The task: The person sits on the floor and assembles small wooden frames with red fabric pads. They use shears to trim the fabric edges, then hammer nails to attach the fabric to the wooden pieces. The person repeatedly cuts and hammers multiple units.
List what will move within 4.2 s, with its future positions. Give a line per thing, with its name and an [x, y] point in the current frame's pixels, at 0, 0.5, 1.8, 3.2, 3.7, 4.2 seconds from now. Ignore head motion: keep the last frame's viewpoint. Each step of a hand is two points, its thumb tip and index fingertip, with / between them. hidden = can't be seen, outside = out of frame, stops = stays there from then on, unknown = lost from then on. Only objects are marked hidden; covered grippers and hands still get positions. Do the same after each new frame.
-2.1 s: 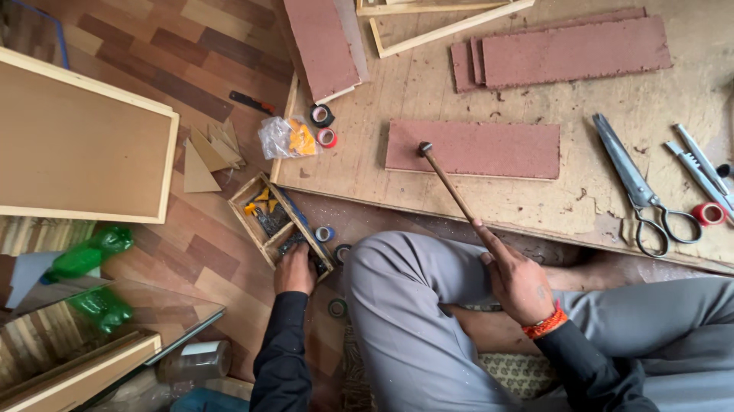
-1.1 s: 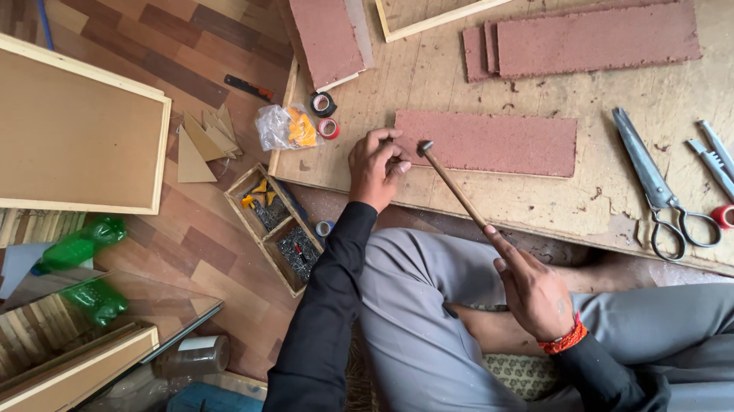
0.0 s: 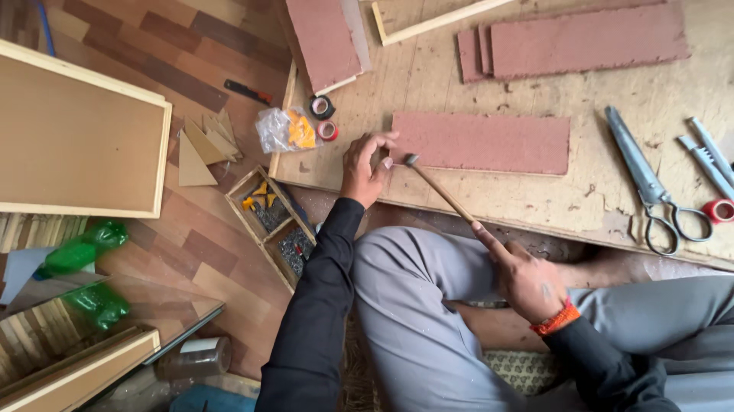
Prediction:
small hammer with wooden handle: [456, 207] [530, 219] [528, 223] [538, 258] [602, 238] [572, 247]
left hand: [389, 157]/[389, 147] [287, 247]/[288, 241] [467, 165]/[465, 162] [457, 170]/[456, 163] [288, 222]/[289, 220] [299, 245]/[295, 243]
right hand: [498, 261]/[485, 226] [551, 279]/[551, 240] [549, 285]/[550, 245] [553, 294]/[554, 261] [595, 296]/[605, 259] [578, 309]/[578, 271]

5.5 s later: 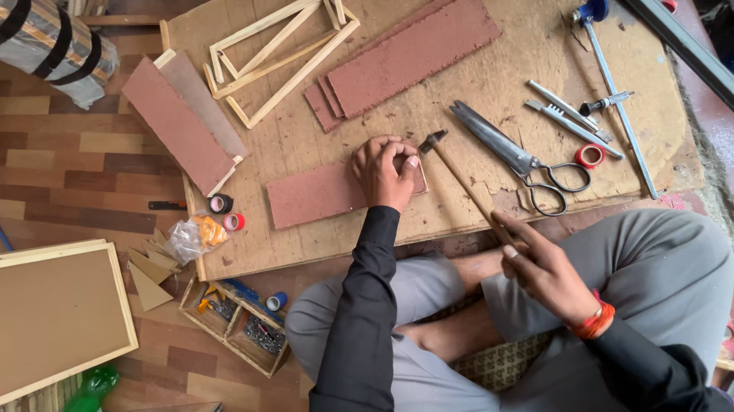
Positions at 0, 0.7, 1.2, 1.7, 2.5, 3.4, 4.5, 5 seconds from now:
small hammer with wooden handle: [479, 204] [487, 184] [477, 190] [487, 213] [484, 190] [491, 223] [488, 218] [476, 223]
left hand: [416, 160]/[408, 156] [422, 163]/[409, 151] [426, 164]/[404, 130] [426, 165]/[401, 124] [275, 320]/[267, 310] [423, 172]/[417, 170] [404, 176]/[406, 156] [405, 172]/[405, 141]
right hand: [508, 247]/[500, 201] [531, 247]/[515, 205] [527, 249]/[507, 212] [520, 256]/[509, 220] [515, 248]/[506, 207] [524, 286]/[518, 244] [533, 285]/[519, 246] [522, 284]/[511, 249]

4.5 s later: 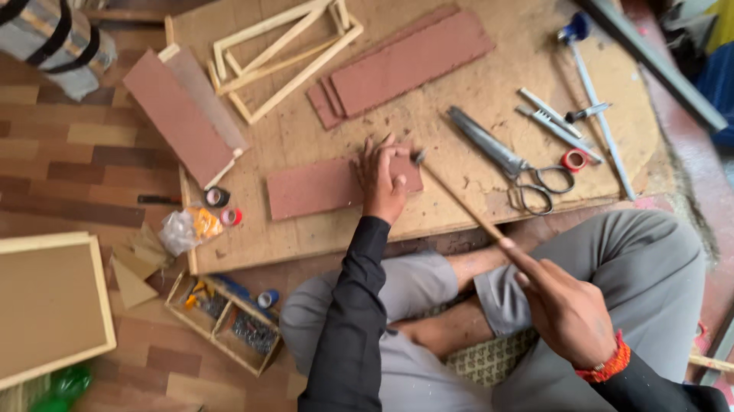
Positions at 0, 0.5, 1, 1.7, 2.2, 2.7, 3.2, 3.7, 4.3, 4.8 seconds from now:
small hammer with wooden handle: [479, 219] [468, 223] [506, 223] [503, 222] [491, 227] [482, 217] stops
red panel on wooden frame: [343, 184] [344, 181] [340, 130] [328, 212] [328, 212] [328, 212] [324, 211] [310, 204] [319, 204] [319, 216]
left hand: [399, 179]/[402, 159] [400, 175]/[401, 145] [356, 141]/[374, 120] [240, 307]/[233, 305] [253, 321]/[245, 307] [243, 317]/[237, 312] [253, 321]/[249, 318] [248, 319]/[246, 318] [302, 228]/[298, 221] [381, 180]/[374, 177]
right hand: [523, 281]/[510, 243] [512, 281]/[502, 245] [525, 279]/[522, 246] [523, 279]/[518, 244] [514, 285]/[510, 249] [492, 265]/[493, 226] [403, 209]/[397, 192] [387, 199]/[380, 183] [396, 205]/[388, 197] [403, 223]/[387, 193]

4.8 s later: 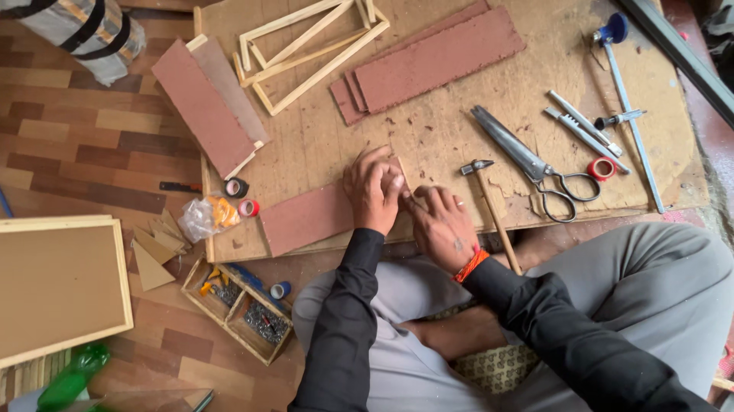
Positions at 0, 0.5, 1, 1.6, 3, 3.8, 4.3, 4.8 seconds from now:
small hammer with wooden handle: [499, 222] [499, 230] [467, 228] [457, 234] [479, 231] stops
left hand: [400, 178]/[392, 175] [403, 197]/[397, 193] [404, 194]/[398, 190] [391, 189]/[391, 174] [273, 311]/[271, 299] [251, 304]/[250, 298] [268, 311]/[264, 307] [255, 273]/[249, 267]
right hand: [419, 222]/[405, 191] [515, 305]/[508, 246] [507, 287]/[492, 249] [504, 294]/[484, 259] [506, 289]/[502, 249] stops

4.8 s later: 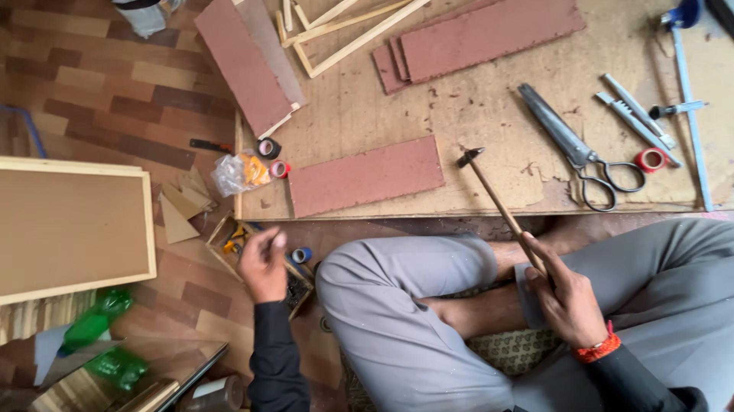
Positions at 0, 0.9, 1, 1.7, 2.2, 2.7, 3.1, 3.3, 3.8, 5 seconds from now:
small hammer with wooden handle: [506, 214] [495, 191] [491, 197] [503, 209] [486, 200] [489, 201] [497, 203] [521, 217] [554, 217] [536, 223]
red panel on wooden frame: [366, 176] [365, 182] [365, 181] [364, 180] [364, 180] [364, 180] [365, 180] [363, 178] [329, 116] [248, 50]
U-shaped wooden frame: [370, 34] [370, 34] [370, 34] [370, 34] [370, 34] [370, 34] [370, 34] [370, 34] [370, 34] [418, 185]
left hand: [281, 236]/[275, 230] [434, 154]/[428, 150] [435, 154]/[427, 150] [417, 155]/[418, 135] [416, 155]/[420, 133] [417, 156]/[419, 131] [419, 153]/[419, 129] [431, 189]/[421, 140] [328, 171]/[296, 138] [385, 199]/[391, 186]
right hand: [529, 272]/[528, 233] [530, 244]/[524, 206] [527, 252]/[517, 214] [514, 264]/[521, 233] [511, 257]/[512, 231] [517, 260]/[514, 222] [520, 261]/[516, 224] [547, 284]/[544, 245] [564, 254]/[573, 223] [596, 200]/[603, 172]

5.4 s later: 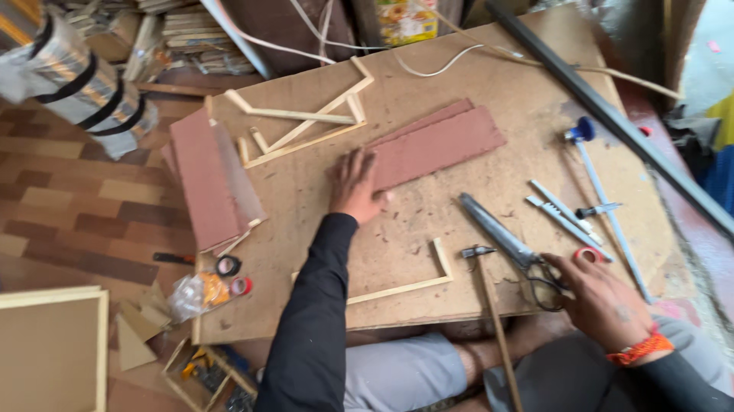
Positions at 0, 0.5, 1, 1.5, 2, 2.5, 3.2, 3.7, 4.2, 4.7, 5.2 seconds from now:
red fabric-covered panel: [434, 149] [415, 161] [450, 261] [460, 376] [409, 387] [399, 395] [401, 401] [381, 367] [383, 371] [375, 371] [362, 391]
large metal shears: [524, 259] [549, 278] [703, 349] outside [590, 409] [571, 395] [566, 405] [540, 406] outside outside outside
left hand: [388, 194]/[376, 150] [349, 183]/[338, 173] [353, 240]/[344, 226] [360, 310]/[321, 281] [318, 328]/[276, 303] [322, 348]/[276, 325] [309, 354]/[263, 333] [336, 343]/[314, 300] [378, 364]/[373, 334] [393, 375]/[376, 330] [389, 394]/[372, 349]
right hand: [561, 295]/[543, 249] [542, 313]/[552, 286] [666, 398]/[689, 341] outside/[640, 395] outside/[602, 394] outside/[573, 383] outside/[573, 384] outside/[541, 387] outside/[524, 401] outside/[522, 391] outside/[512, 389]

